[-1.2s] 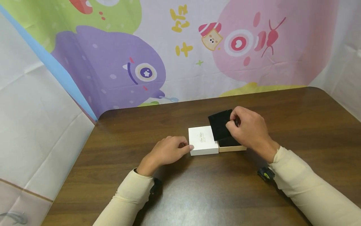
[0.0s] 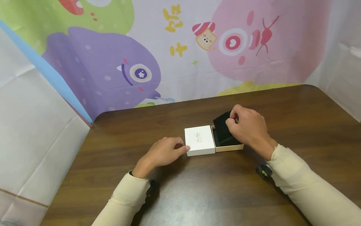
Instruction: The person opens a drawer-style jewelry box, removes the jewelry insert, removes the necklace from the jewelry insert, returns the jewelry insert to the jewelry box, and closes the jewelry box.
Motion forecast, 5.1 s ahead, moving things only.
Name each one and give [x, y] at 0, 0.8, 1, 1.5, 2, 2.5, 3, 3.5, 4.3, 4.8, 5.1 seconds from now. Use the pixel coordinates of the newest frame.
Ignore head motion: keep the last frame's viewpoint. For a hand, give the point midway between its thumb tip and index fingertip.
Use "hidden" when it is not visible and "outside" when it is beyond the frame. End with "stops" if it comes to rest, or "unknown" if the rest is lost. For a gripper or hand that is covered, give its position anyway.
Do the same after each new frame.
black velvet jewelry insert: [225, 127] [225, 130] [225, 130] [224, 131] [224, 131] [223, 132] [223, 132] [223, 132] stops

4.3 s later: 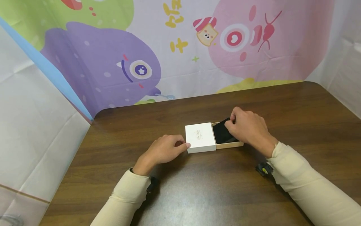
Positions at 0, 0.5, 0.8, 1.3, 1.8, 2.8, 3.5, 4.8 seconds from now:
right hand: [227, 121] [227, 123] [228, 124] [229, 125] [229, 127] [229, 129] [229, 128] [232, 127]

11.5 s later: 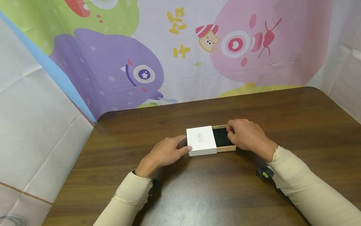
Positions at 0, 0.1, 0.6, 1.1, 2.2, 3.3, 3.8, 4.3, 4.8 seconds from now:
right hand: [226, 132] [226, 132] [225, 132] [225, 133] [222, 131] [220, 129] [219, 129] [218, 131] [216, 135]

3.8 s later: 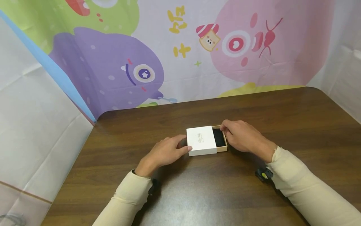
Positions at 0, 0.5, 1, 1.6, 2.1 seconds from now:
right hand: [219, 129] [218, 131] [216, 134] [214, 137] [212, 138]

